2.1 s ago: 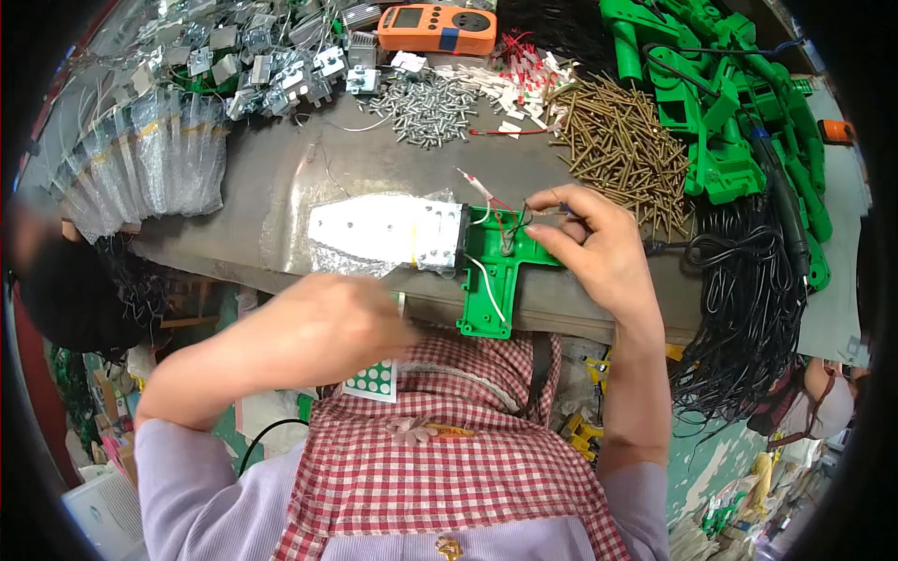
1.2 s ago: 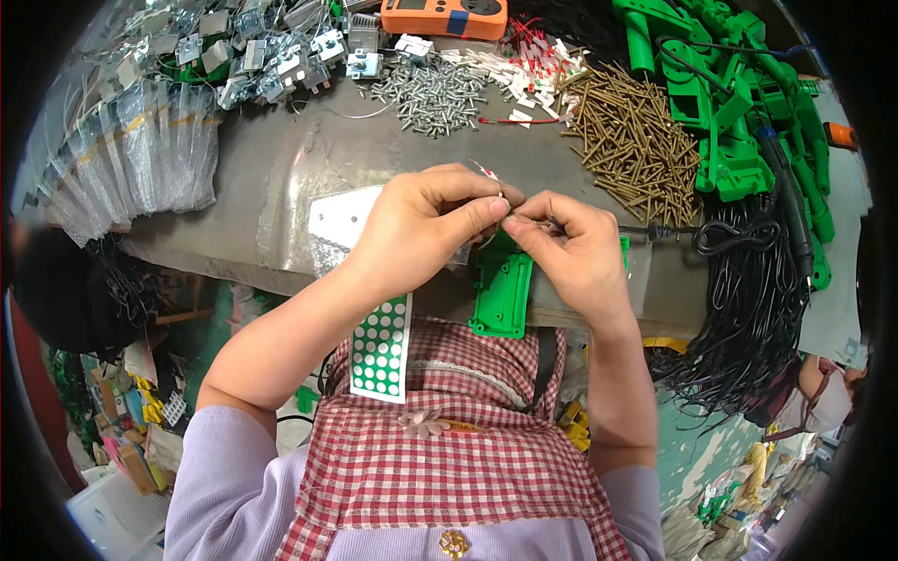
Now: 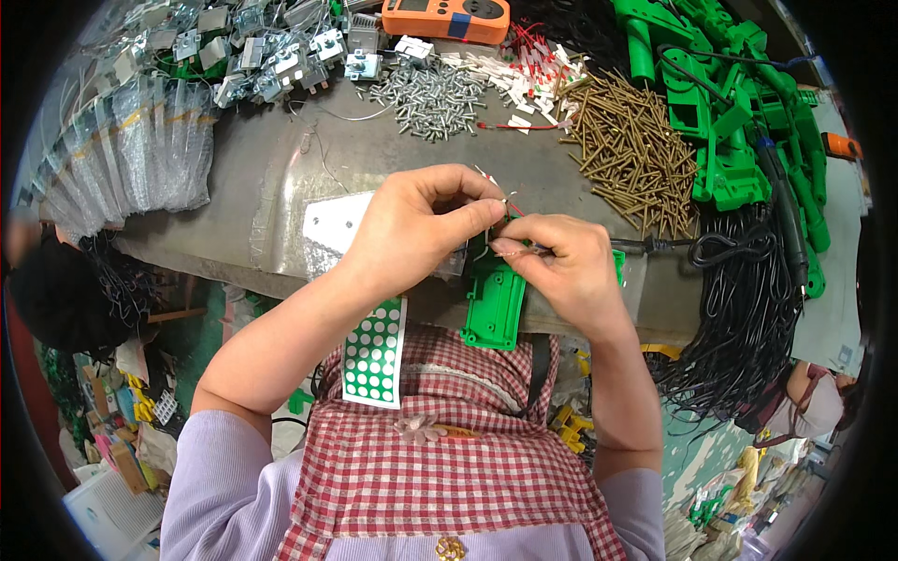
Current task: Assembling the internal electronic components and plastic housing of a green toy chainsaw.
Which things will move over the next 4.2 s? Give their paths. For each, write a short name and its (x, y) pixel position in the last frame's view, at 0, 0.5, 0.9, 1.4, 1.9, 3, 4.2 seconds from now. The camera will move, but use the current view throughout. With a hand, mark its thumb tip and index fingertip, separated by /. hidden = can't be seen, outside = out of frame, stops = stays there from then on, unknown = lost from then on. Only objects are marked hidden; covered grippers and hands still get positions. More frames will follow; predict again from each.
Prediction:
green plastic housing with bubble-wrapped metal blade: (488, 272) (497, 260) (495, 264) (496, 280) (496, 275) (500, 251) (507, 251)
left hand: (497, 208)/(496, 209) (499, 225)/(499, 210) (502, 221)/(503, 205) (493, 232)/(493, 220) (502, 235)/(504, 230) (474, 228)/(514, 196) (525, 202)/(567, 198)
right hand: (501, 253)/(505, 238) (542, 215)/(542, 200) (526, 230)/(524, 221) (511, 224)/(514, 221) (539, 234)/(539, 216) (542, 190)/(538, 199) (538, 225)/(533, 216)

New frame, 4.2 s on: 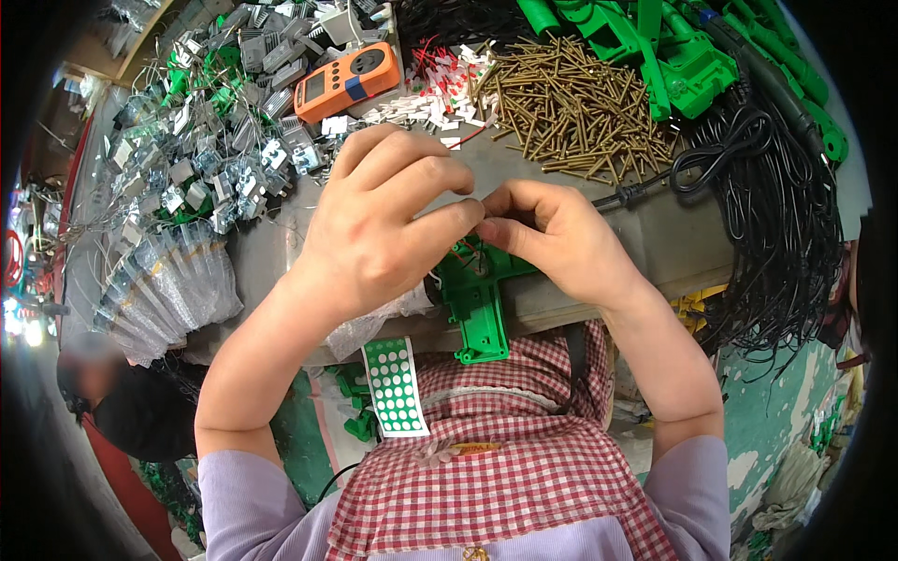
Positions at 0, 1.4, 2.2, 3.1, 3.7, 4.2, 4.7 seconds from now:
left hand: (448, 223)/(473, 204) (453, 222)/(451, 218) (459, 243)/(461, 221) (449, 148)/(442, 137) (450, 185)/(449, 174) (452, 200)/(446, 186) (454, 215)/(453, 184)
right hand: (479, 234)/(476, 227) (492, 235)/(498, 220) (488, 246)/(502, 234) (494, 241)/(503, 229) (492, 227)/(508, 223) unknown

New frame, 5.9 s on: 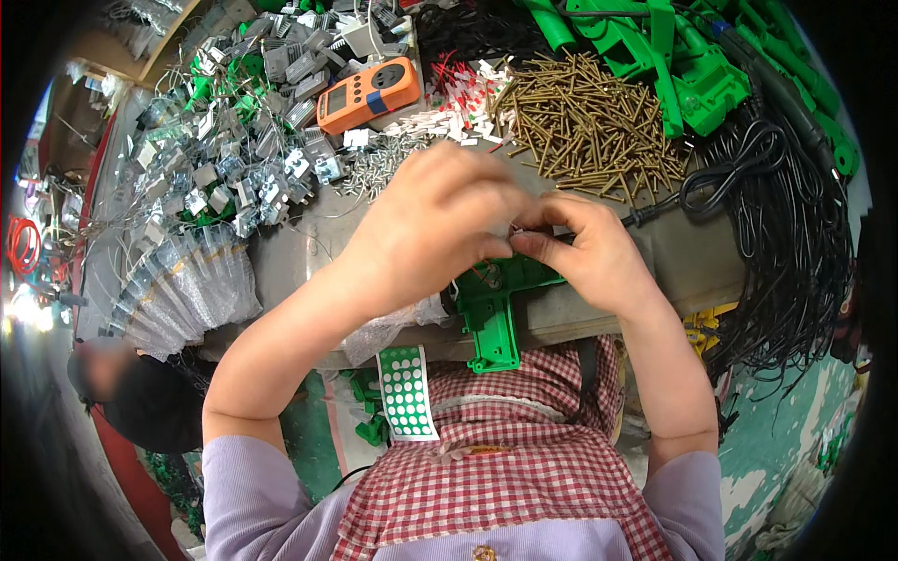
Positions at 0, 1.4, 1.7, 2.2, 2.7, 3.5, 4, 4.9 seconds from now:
green plastic housing with bubble-wrapped metal blade: (474, 283) (474, 283) (474, 283) (474, 283) (474, 283) (467, 256) (466, 256) (451, 256)
gray finned heat sink: hidden (313, 110) (293, 129) (279, 177) (304, 178) (470, 322) (454, 323) (460, 323)
gray finned heat sink: hidden hidden (322, 106) (333, 138) (394, 112) (505, 81) stops
left hand: (500, 213)/(500, 189) (304, 115)/(293, 104) (272, 132)/(277, 137) (248, 176)/(264, 181) (269, 184)/(295, 177) (432, 312)/(404, 227) (427, 308)/(407, 232) (427, 306)/(407, 231)
right hand: (516, 244)/(528, 234) (561, 181)/(554, 167) (528, 179)/(518, 165) (309, 172)/(299, 145) (438, 74)/(418, 37) (507, 349)/(499, 299) (505, 362)/(480, 303) (515, 355)/(490, 302)

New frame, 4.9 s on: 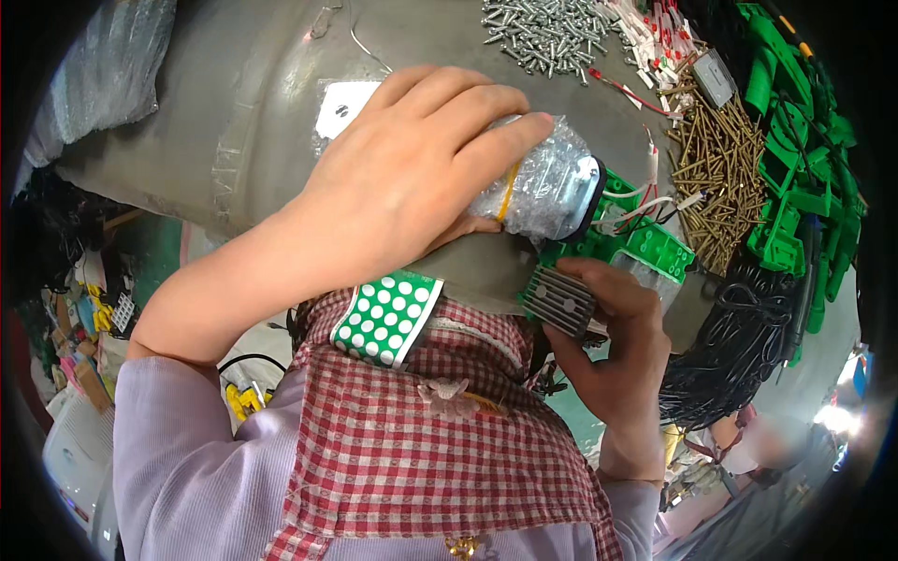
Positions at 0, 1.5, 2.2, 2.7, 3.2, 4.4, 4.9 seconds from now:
green plastic housing with bubble-wrapped metal blade: (586, 202) (607, 183) (607, 183) (607, 183) (614, 187) (568, 167) (566, 164)
gray finned heat sink: (558, 300) hidden (558, 261) stops
metal and white ceramic switch module: hidden hidden hidden (549, 409) hidden (659, 319) (659, 322)
left hand: (477, 217)/(553, 121) (487, 28)/outside (501, 166)/(556, 94) (466, 329)/(490, 300) (523, 190)/(568, 143) (455, 159)/(549, 129) (446, 152)/(545, 118)
right hand: (549, 330)/(583, 279) (434, 306)/(447, 288) outside (528, 355)/(503, 310) (650, 322)/(653, 289) (666, 277)/(663, 237) (660, 274)/(659, 237)

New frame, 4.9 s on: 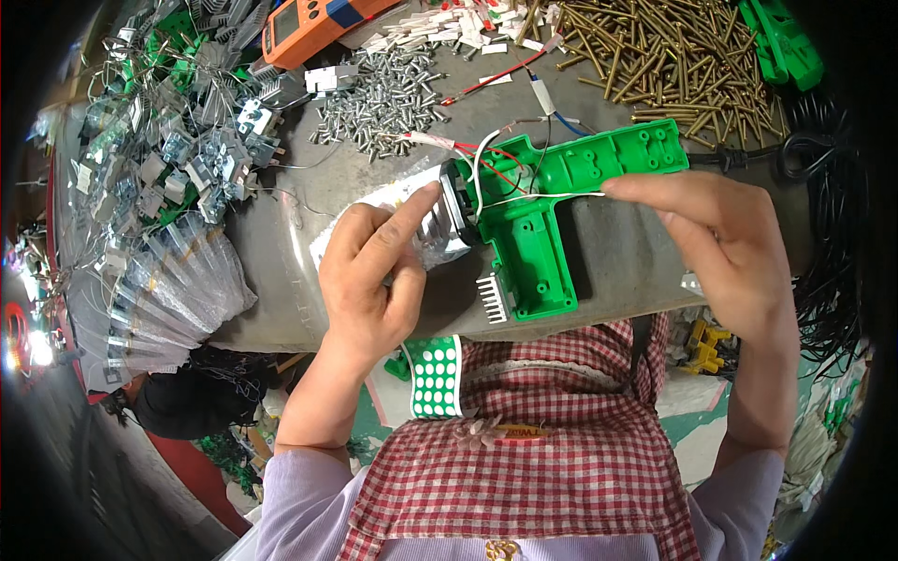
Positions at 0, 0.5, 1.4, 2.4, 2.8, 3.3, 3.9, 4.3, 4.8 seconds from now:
green plastic housing with bubble-wrapped metal blade: (474, 203) (471, 206) (479, 199) (497, 171) (482, 166) (478, 157) (466, 195) stops
metal and white ceramic switch module: (692, 283) (653, 312) (586, 353) (602, 294) (544, 271) (539, 256) (523, 259) stops
thin silver solder wire: (312, 164) (312, 164) (312, 164) (312, 164) (312, 164) (312, 164) (283, 174) (289, 137) (355, 111)
left hand: (400, 256)/(430, 187) (402, 258)/(426, 189) (421, 259)/(443, 186) (525, 321)/(533, 234) (532, 312)/(524, 187) (543, 291)/(517, 158) (268, 207)/(270, 193) (267, 181)/(244, 168) (315, 146)/(285, 139)
right hand: (667, 222)/(621, 188) (601, 252)/(561, 218) (542, 251)/(502, 200) (604, 318)/(627, 271) (564, 290)/(561, 242) (553, 240)/(542, 197) (543, 241)/(537, 174) (348, 175)/(312, 147) outside

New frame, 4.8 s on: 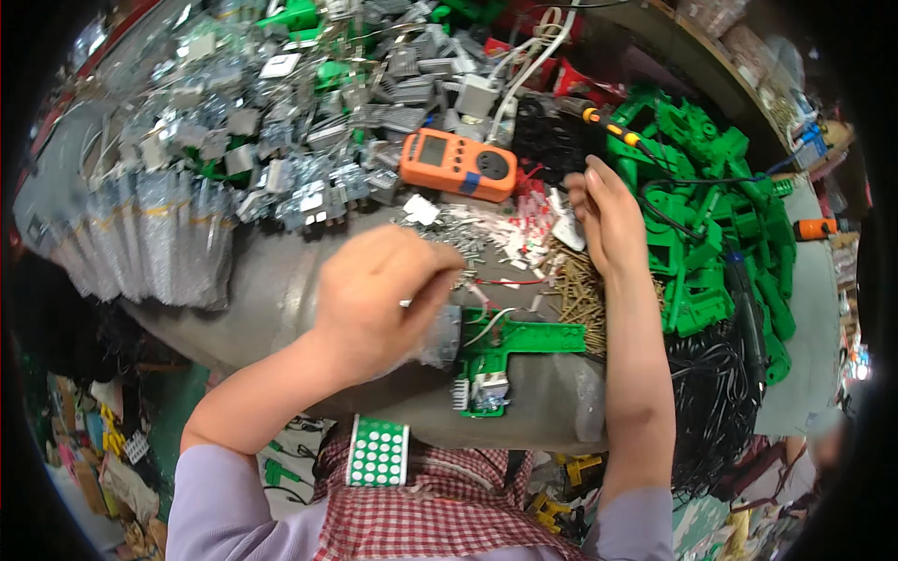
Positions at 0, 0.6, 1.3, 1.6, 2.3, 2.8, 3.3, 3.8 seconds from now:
black and yellow soldering iron: (598, 119) (652, 212) (593, 234) (590, 232) (620, 228) (616, 226) stops
thin silver solder wire: (469, 272) (499, 290) (500, 295) (498, 293) (510, 277) (514, 274) (517, 271) hidden
left hand: (446, 277)/(449, 267) (473, 279)/(478, 268) (484, 288)/(490, 280) (482, 287)/(490, 279) (489, 272)/(500, 264) (501, 268)/(510, 259) (503, 271)/(508, 264) unknown
right hand: (586, 171)/(582, 160) (681, 187)/(666, 188) (623, 194)/(610, 208) (619, 193)/(606, 206) (652, 203)/(639, 206) (646, 202)/(634, 211) (640, 199)/(627, 211) (638, 199)/(623, 209)

